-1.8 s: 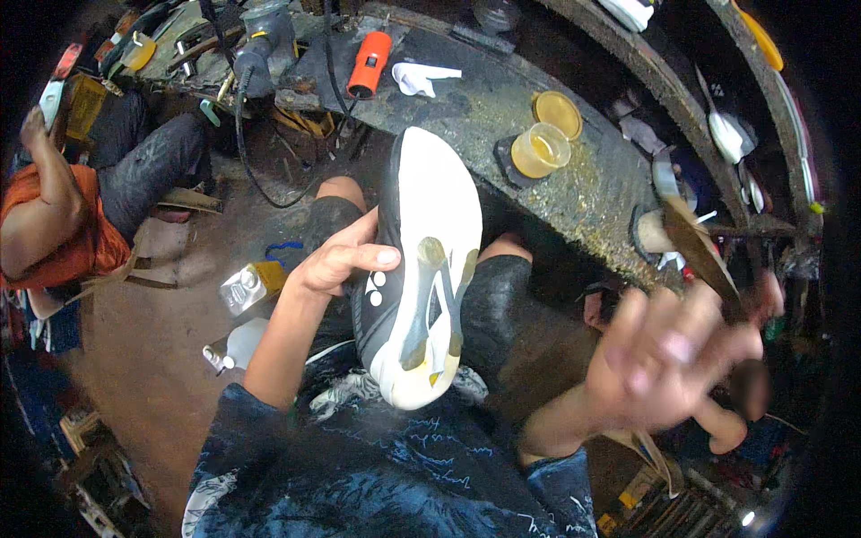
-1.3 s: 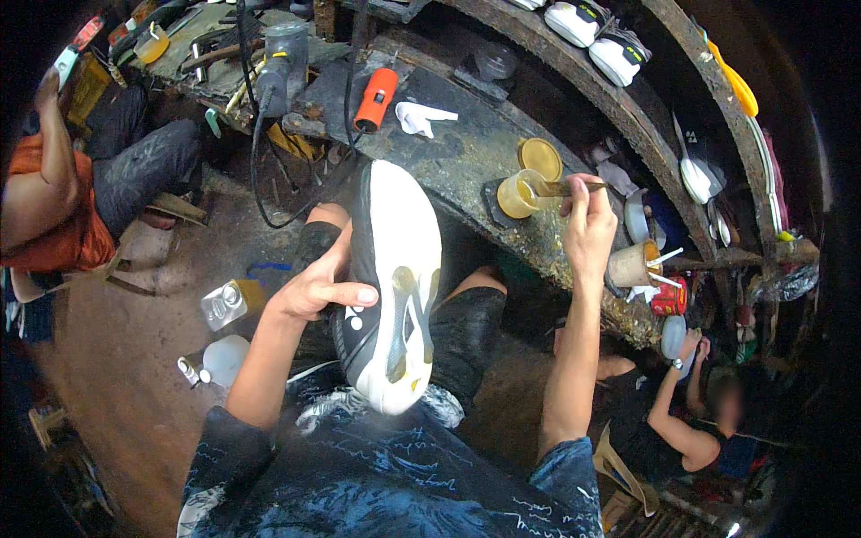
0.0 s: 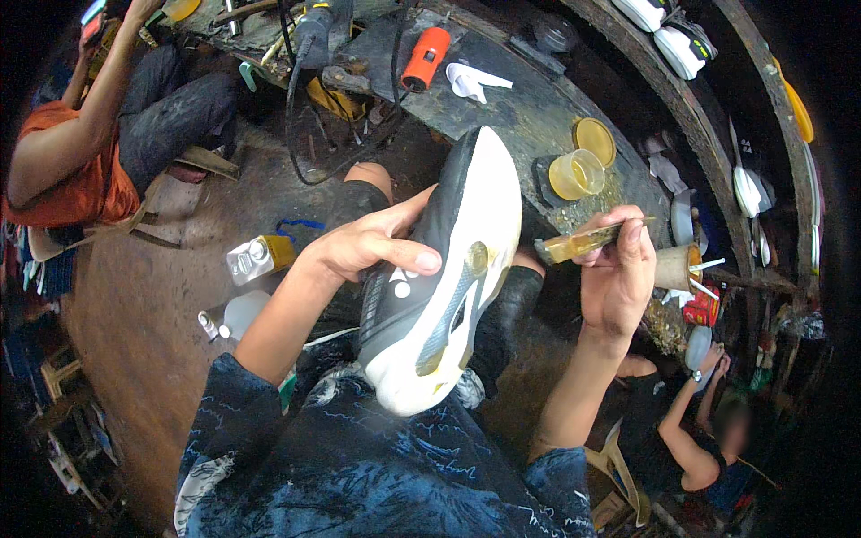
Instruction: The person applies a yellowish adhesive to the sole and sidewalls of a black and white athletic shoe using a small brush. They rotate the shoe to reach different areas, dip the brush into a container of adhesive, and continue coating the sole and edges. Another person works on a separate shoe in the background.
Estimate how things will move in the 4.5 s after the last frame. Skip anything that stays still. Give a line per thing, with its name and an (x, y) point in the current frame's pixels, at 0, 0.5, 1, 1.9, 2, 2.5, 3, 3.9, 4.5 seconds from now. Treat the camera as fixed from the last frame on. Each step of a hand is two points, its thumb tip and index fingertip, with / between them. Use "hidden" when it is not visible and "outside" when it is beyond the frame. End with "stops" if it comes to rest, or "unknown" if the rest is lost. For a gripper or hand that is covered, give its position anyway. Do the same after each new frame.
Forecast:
black and white athletic shoe: (444, 269) (435, 281) (438, 285) (447, 274) (448, 272) (453, 257) (456, 255) (457, 252) (458, 248)
small wooden glue brush: (592, 238) (543, 251) (551, 259) (563, 264) (565, 264) (575, 264) (571, 272) (541, 298) (537, 295)
left hand: (437, 268)/(464, 196) (417, 265)/(468, 222) (427, 270)/(477, 229) (451, 291)/(474, 200) (455, 293)/(477, 198) (465, 292)/(463, 167) (470, 281)/(468, 174) (479, 277)/(464, 175) (478, 275)/(461, 174)
right hand: (639, 224)/(606, 219) (596, 237)/(562, 227) (593, 247)/(556, 241) (600, 250)/(569, 243) (603, 248)/(573, 241) (616, 251)/(592, 243) (599, 295)/(592, 262) (532, 311)/(551, 287) (520, 319)/(542, 299)

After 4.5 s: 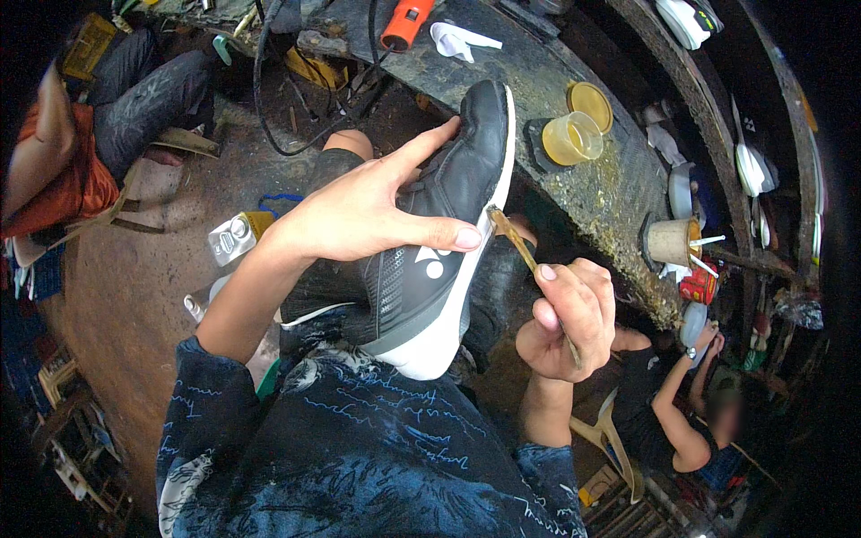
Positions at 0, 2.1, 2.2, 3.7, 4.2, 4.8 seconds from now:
black and white athletic shoe: (444, 215) (459, 230) (460, 230) (457, 225) stops
small wooden glue brush: (533, 266) (601, 237) (602, 237) (554, 269) (541, 278) (534, 275)
left hand: (466, 245)/(447, 135) (471, 274)/(464, 130) (471, 274)/(464, 129) (481, 263)/(456, 130) stops
right hand: (514, 294)/(539, 272) (637, 251)/(622, 227) (633, 252)/(622, 228) (553, 275)/(575, 253) (535, 286)/(557, 265) (515, 297)/(543, 273)

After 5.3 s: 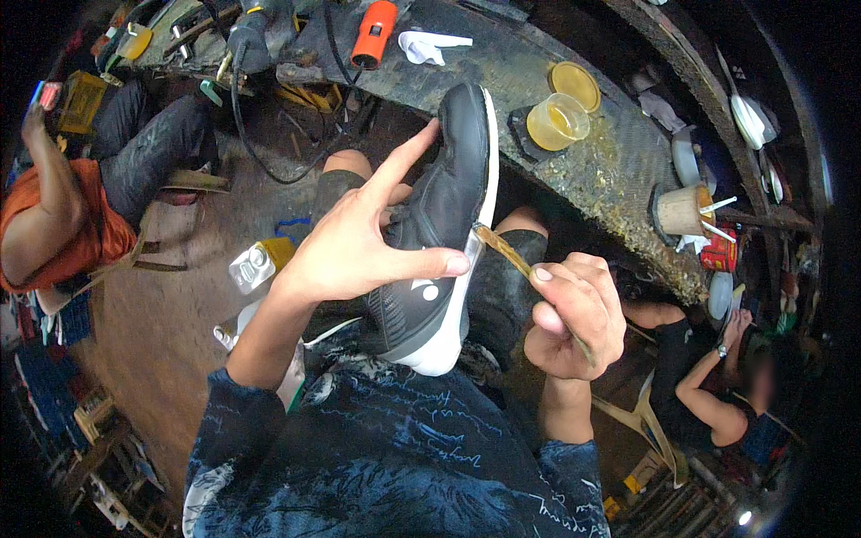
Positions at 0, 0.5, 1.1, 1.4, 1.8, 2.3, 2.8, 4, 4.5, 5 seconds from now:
black and white athletic shoe: (439, 229) (445, 231) (411, 200) (409, 201) (438, 213) (449, 211) (445, 209) (445, 221) stops
small wooden glue brush: (531, 276) (645, 176) (613, 127) (622, 152) (584, 182) (581, 207) (573, 218) (565, 241) (561, 260) (574, 262)
left hand: (461, 268)/(430, 132) (441, 275)/(430, 143) (419, 251)/(379, 124) (420, 253)/(382, 122) (441, 269)/(412, 132) (450, 278)/(416, 136) (445, 272)/(416, 137) (446, 280)/(424, 132) (448, 282)/(420, 132) (448, 281)/(433, 130)
right hand: (510, 303)/(536, 269) (673, 191)/(654, 171) (633, 120)/(618, 119) (651, 151)/(631, 146) (643, 180)/(597, 165) (623, 225)/(600, 197) (607, 245)/(597, 207) (587, 266)/(586, 230) (575, 283)/(580, 254) (574, 303)/(584, 258)

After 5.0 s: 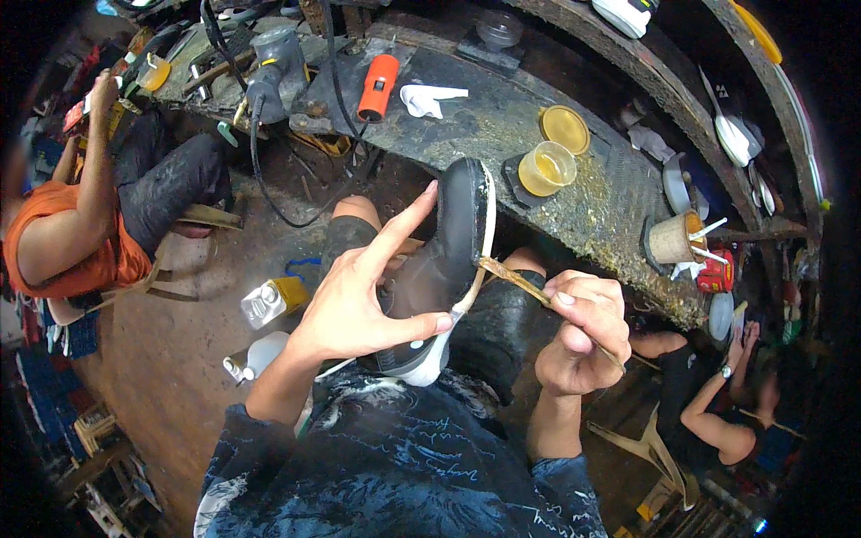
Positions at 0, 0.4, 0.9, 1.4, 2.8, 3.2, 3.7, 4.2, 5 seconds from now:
black and white athletic shoe: (441, 269) (454, 258) (465, 246) (456, 250) (457, 258) (447, 262) (443, 250) (422, 260) (452, 254)
small wooden glue brush: (549, 300) (564, 303) (577, 315) (577, 327) (564, 338) (586, 282) (588, 325) (528, 268) (551, 252)
left hand: (444, 320)/(428, 187) (437, 315)/(445, 198) (422, 304)/(455, 205) (407, 293)/(452, 224) (407, 303)/(453, 234) (410, 301)/(443, 244) (406, 275)/(433, 247) (426, 305)/(405, 236) (409, 281)/(452, 260)
right hand: (549, 336)/(559, 297) (569, 350)/(576, 298) (580, 365)/(590, 311) (584, 382)/(592, 323) (571, 393)/(577, 335) (646, 288)/(607, 272) (646, 340)/(608, 312) (566, 288)/(552, 260) (549, 302)/(549, 281)

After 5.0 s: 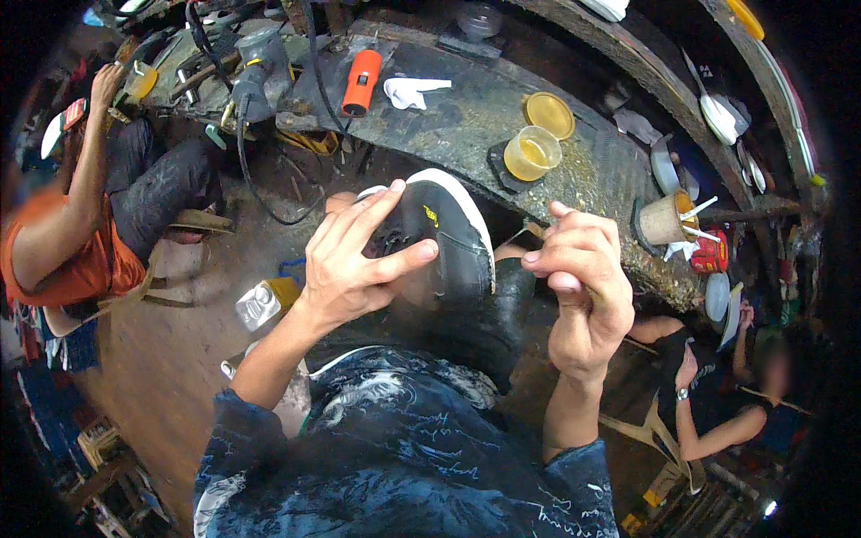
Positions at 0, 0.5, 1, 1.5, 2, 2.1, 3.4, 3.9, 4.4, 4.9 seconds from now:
black and white athletic shoe: (440, 239) (417, 238) (403, 238) (372, 223) (428, 234) (436, 236) (415, 239) (379, 221) (378, 232) (386, 230)
small wooden glue brush: (538, 231) (580, 250) (509, 237) (565, 150) (534, 149) stops
left hand: (398, 270)/(439, 243) (416, 288)/(396, 218) (418, 305)/(398, 232) (397, 285)/(378, 227) (399, 278)/(408, 223) (398, 278)/(418, 230) (383, 268)/(401, 224) (394, 265)/(347, 190) (388, 278)/(343, 211) (400, 279)/(354, 211)
right hand: (537, 278)/(537, 258) (658, 274)/(605, 228) (525, 218)/(520, 213) (589, 141)/(598, 148) (576, 180)/(589, 173) (543, 236)/(551, 221) (575, 263)/(576, 261) (639, 272)/(636, 266) (719, 234)/(718, 231) (681, 190)/(686, 206)

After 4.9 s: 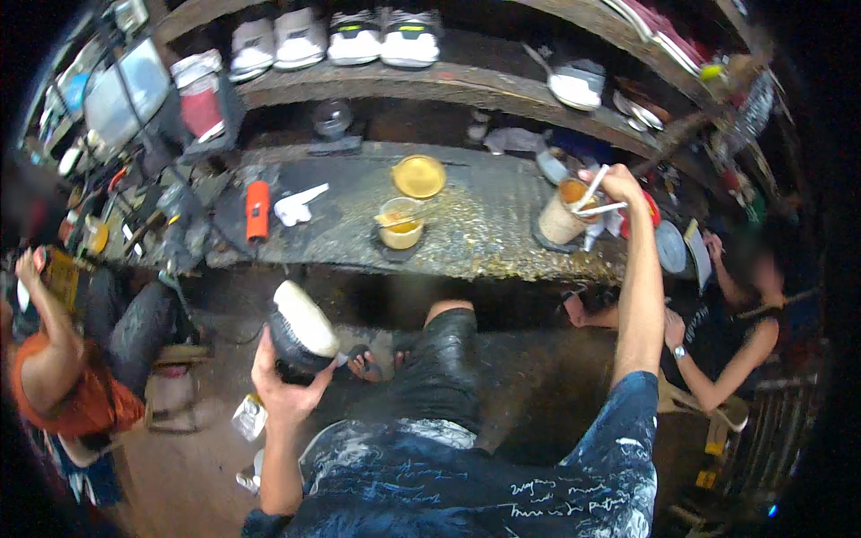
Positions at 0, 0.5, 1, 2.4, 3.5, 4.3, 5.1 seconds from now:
black and white athletic shoe: (304, 331) (316, 324) (309, 309) (326, 325) (376, 326) (431, 330) (449, 321)
large rusty scissors: hidden hidden (652, 210) (414, 314) (446, 331) (485, 337) (523, 320)
left hand: (332, 366)/(272, 324) (334, 361)/(288, 320) (335, 348)/(279, 301) (322, 360)/(306, 318) (345, 367)/(366, 320) (395, 355)/(436, 309) (410, 348)/(455, 304)
right hand: (583, 174)/(595, 185) (615, 179)/(618, 187) (663, 220)/(660, 227) (433, 376)/(456, 300) (457, 374)/(494, 337) (484, 388)/(523, 371) (501, 367)/(515, 366)

